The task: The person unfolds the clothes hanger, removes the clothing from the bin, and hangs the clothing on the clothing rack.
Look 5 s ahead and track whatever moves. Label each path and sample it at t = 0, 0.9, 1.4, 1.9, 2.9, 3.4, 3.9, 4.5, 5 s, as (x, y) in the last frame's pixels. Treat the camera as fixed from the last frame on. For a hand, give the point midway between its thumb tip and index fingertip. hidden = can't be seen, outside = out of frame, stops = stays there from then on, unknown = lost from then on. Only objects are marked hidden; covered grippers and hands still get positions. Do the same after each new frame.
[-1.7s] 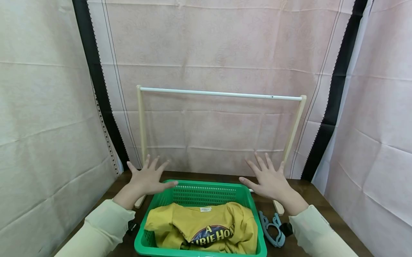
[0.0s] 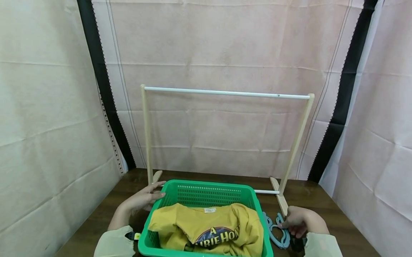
light blue foldable clothes hanger: (277, 232) (276, 230) (279, 232) (276, 222) (271, 190) (261, 185) (247, 182) (231, 181) (221, 189)
left hand: (164, 187) (164, 187) (164, 187) (164, 186) (154, 177) (159, 175) (179, 176) (198, 178) (212, 180)
right hand: (281, 226) (282, 223) (282, 221) (281, 210) (279, 184) (269, 179) (256, 174) (240, 173) (230, 180)

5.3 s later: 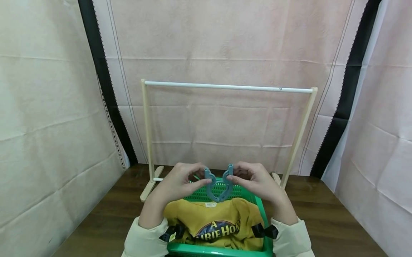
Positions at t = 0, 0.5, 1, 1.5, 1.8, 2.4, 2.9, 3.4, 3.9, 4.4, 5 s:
left hand: (209, 182) (206, 189) (206, 186) (208, 187) (208, 187) (209, 186) (210, 186) (207, 184) (204, 184) (202, 184) (201, 187)
right hand: (227, 178) (224, 187) (224, 187) (223, 188) (222, 188) (221, 187) (220, 188) (222, 186) (226, 185) (227, 183) (227, 181)

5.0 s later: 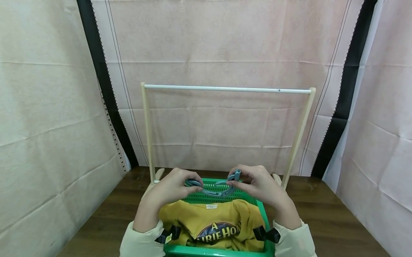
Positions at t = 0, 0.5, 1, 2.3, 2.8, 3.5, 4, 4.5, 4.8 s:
left hand: (201, 189) (199, 194) (198, 198) (208, 193) (210, 192) (212, 190) stops
right hand: (227, 183) (226, 182) (226, 183) (224, 180) (228, 177) (229, 177) (233, 175) (236, 174) (237, 175)

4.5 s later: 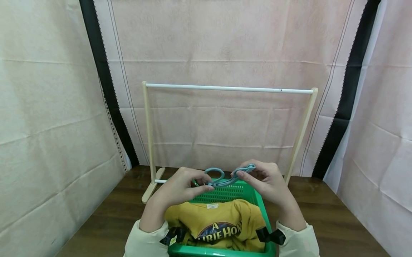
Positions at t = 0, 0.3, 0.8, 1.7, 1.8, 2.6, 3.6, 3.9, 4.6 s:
right hand: (237, 174) (238, 175) (239, 177) (239, 182) (239, 182) (235, 187) (233, 188) (229, 191) (219, 187)

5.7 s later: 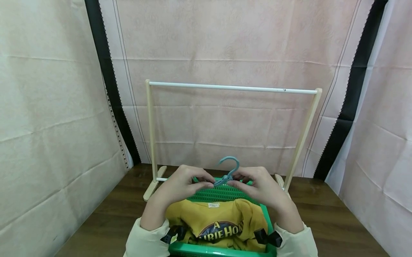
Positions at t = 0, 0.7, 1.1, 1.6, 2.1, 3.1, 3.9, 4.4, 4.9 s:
left hand: (212, 186) (204, 182) (203, 181) (203, 180) (202, 180) (202, 180) (201, 177) (200, 175) (197, 173)

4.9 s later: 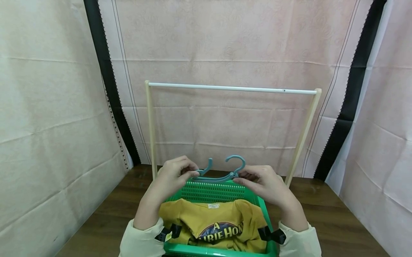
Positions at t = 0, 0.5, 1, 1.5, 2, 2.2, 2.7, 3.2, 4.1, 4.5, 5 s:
left hand: (197, 174) (194, 173) (190, 173) (192, 163) (202, 159) (210, 164) (214, 168) (213, 168) (210, 173) stops

